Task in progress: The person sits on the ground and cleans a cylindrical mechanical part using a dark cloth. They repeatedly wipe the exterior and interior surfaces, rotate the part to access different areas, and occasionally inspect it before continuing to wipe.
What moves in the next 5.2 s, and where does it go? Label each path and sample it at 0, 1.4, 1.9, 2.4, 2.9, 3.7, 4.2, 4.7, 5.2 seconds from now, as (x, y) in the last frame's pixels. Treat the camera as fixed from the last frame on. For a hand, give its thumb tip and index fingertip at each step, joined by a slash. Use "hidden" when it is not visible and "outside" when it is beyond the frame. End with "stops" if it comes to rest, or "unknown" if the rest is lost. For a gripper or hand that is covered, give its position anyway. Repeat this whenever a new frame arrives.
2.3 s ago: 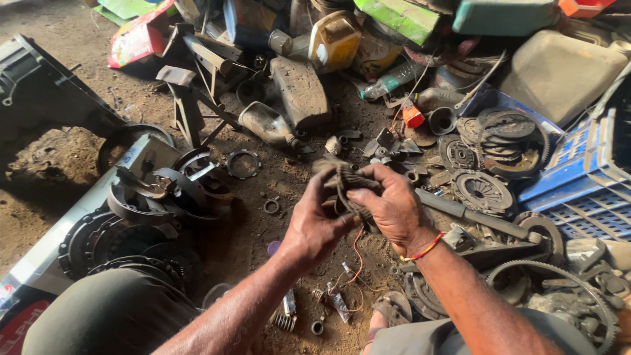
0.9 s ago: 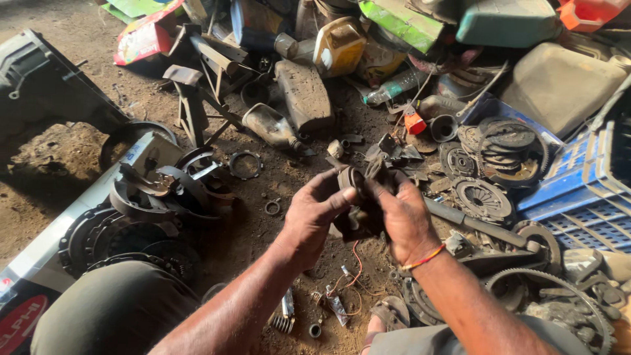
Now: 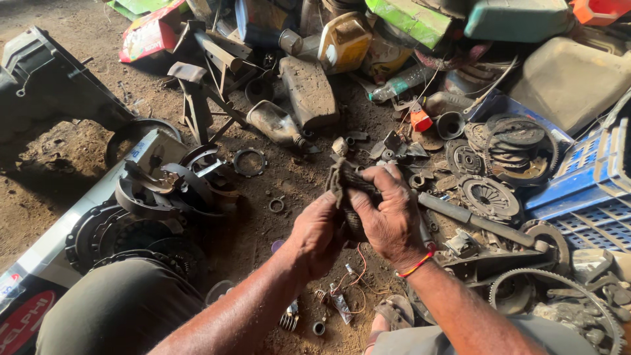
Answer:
round metal clutch release bearing: (345, 202) (349, 192) (356, 184) (346, 177) (344, 180) (332, 185) (340, 200) (323, 182) (320, 178)
dark greasy cloth: (353, 187) (371, 209) (374, 219) (378, 228) (378, 231) (379, 216) (377, 204) (351, 206) (353, 205)
left hand: (338, 185)/(353, 195) (332, 179)/(350, 185) (345, 175)/(355, 170) (331, 168)/(344, 165) (329, 171)/(342, 167) (314, 165)/(331, 182) (316, 170)/(346, 186) (296, 158)/(334, 169) (295, 154)/(328, 165)
right hand: (351, 188)/(356, 182) (355, 208)/(354, 174) (358, 194)/(365, 171) (379, 192)/(368, 183) (377, 195)/(364, 189) (390, 176)/(391, 165) (392, 181)/(394, 165) (374, 210)/(370, 189) (378, 191)/(375, 184)

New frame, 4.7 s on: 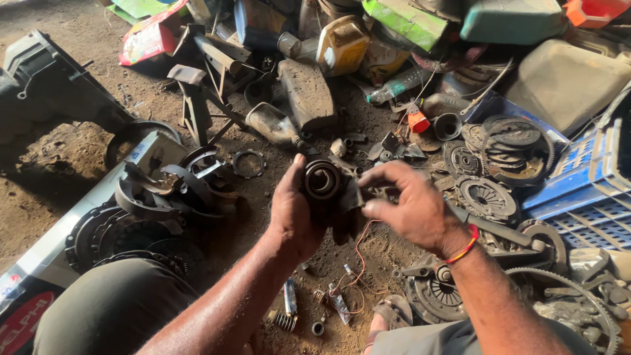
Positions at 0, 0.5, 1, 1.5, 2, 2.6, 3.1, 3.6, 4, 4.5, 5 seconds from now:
round metal clutch release bearing: (321, 181) (319, 177) (318, 190) (331, 196) (338, 206) (337, 197) (312, 158) (318, 159) (320, 160) (329, 178) (334, 197)
dark greasy cloth: (349, 205) (351, 204) (363, 198) (338, 230) (342, 227) (329, 245) (300, 255) (316, 248) (329, 242) (345, 235) (348, 205)
left hand: (295, 158)/(332, 168) (294, 154)/(326, 164) (297, 168)/(304, 183) (320, 168)/(334, 185) (330, 171)/(344, 189) (324, 169)/(338, 188) (292, 136)/(311, 146) (297, 137)/(319, 147) (302, 139)/(321, 152) (311, 153)/(328, 163) (325, 170)/(340, 188)
right hand: (372, 208)/(368, 188) (376, 190)/(373, 183) (397, 175)/(397, 163) (336, 230)/(338, 207) (324, 248)/(325, 207) (354, 243)/(363, 241) (342, 234)/(341, 226) (287, 265)/(285, 248) (309, 259)/(312, 249) (346, 209)/(342, 202) (345, 253)/(339, 216)

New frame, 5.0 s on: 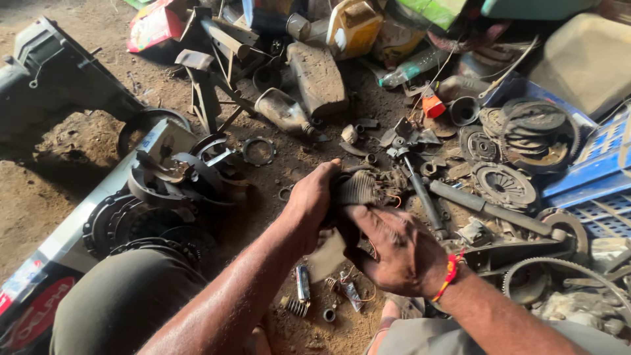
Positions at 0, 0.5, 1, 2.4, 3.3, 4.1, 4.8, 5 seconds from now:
round metal clutch release bearing: (340, 189) (345, 188) (383, 139) (372, 166) (379, 167) (375, 180) (358, 196) (375, 169)
dark greasy cloth: (355, 197) (354, 213) (384, 176) (359, 213) (359, 223) (354, 227) (357, 222) (357, 218)
left hand: (330, 161)/(346, 179) (337, 162)/(351, 178) (361, 147)/(376, 130) (368, 173)/(368, 171) (377, 177)/(381, 155) (377, 166)/(371, 173) (368, 169)/(361, 191) (378, 164)/(376, 157)
right hand: (351, 248)/(345, 210) (347, 254)/(342, 201) (498, 141)/(427, 177) (366, 263)/(360, 244) (383, 218)/(385, 208) (376, 224)/(367, 221) (358, 230)/(357, 226) (376, 212)/(370, 205)

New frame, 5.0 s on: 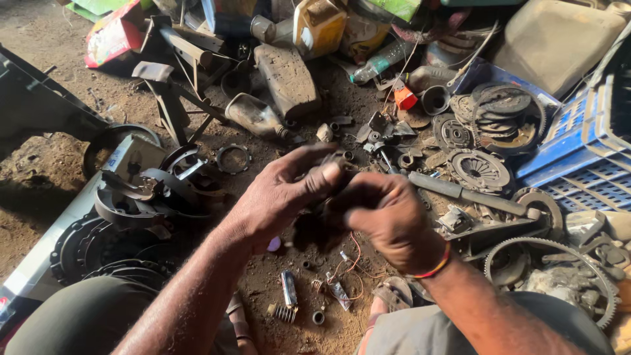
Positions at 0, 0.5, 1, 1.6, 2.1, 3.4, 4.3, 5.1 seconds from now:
round metal clutch release bearing: (335, 173) (327, 196) (324, 202) (322, 202) (330, 173) (312, 166) (336, 184) (310, 174)
dark greasy cloth: (321, 225) (319, 228) (319, 228) (322, 225) (328, 229) (374, 212) (338, 222) (379, 187)
left hand: (333, 169)/(338, 160) (331, 172)/(336, 192) (333, 174)/(327, 201) (329, 174)/(326, 196) (331, 167)/(328, 176) (297, 142)/(316, 157) (326, 173)/(336, 173) (302, 156)/(308, 151)
right hand: (339, 217)/(332, 211) (337, 229)/(321, 230) (336, 240)/(338, 238) (329, 234)/(327, 235) (346, 227)/(333, 221) (374, 173)/(379, 164) (349, 209)/(335, 144) (419, 160)/(406, 132)

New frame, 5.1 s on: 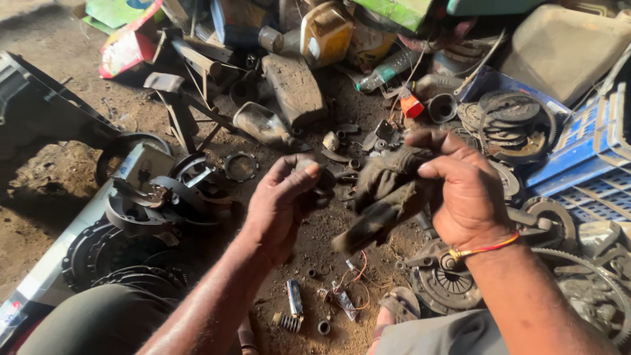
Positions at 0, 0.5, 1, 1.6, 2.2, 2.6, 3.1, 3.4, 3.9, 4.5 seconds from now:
round metal clutch release bearing: (315, 181) (323, 189) (343, 196) (311, 178) (346, 190) (347, 190) (340, 186) (339, 187) (351, 195) (354, 201)
dark greasy cloth: (385, 195) (368, 203) (360, 218) (328, 238) (369, 222) (369, 220) (358, 223) (353, 225) (367, 226) (367, 231)
left hand: (308, 163)/(314, 158) (300, 173)/(322, 180) (338, 192)/(351, 193) (292, 166)/(304, 172) (346, 198)/(343, 170) (346, 195)/(347, 173) (335, 185)/(340, 169) (338, 192)/(339, 172) (347, 200)/(344, 176) (351, 206)/(351, 182)
right hand: (425, 168)/(412, 140) (399, 167)/(390, 153) (358, 185)/(354, 172) (338, 211)/(336, 209) (366, 180)/(364, 178) (363, 179)/(364, 179) (354, 194)/(356, 193) (352, 191)/(357, 197) (366, 176)/(369, 177) (365, 178)/(369, 181)

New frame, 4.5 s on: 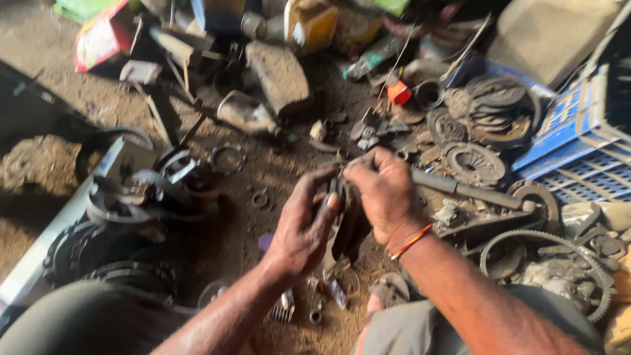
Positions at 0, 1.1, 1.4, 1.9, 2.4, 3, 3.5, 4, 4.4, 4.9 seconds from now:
round metal clutch release bearing: (337, 192) (314, 179) (301, 184) (300, 185) (319, 196) (318, 197) (320, 190) (327, 198) (327, 191) (318, 191)
dark greasy cloth: (352, 222) (334, 223) (337, 210) (332, 214) (336, 206) (336, 217) (354, 206) (337, 213) (368, 189) (353, 186)
left hand: (333, 197)/(333, 173) (289, 182)/(311, 164) (279, 179)/(302, 167) (276, 172)/(301, 175) (300, 183)/(318, 189) (301, 181)/(311, 188) (302, 177)/(320, 179) (316, 186)/(328, 185) (308, 184)/(324, 181) (298, 189)/(310, 179)
right hand: (348, 169)/(352, 171) (345, 175)/(339, 172) (341, 176)/(334, 173) (332, 179)/(328, 176) (328, 178)/(334, 180) (328, 191)/(333, 193) (359, 158)/(358, 155) (330, 182)/(331, 172) (375, 144)/(372, 142) (354, 169)/(349, 151)

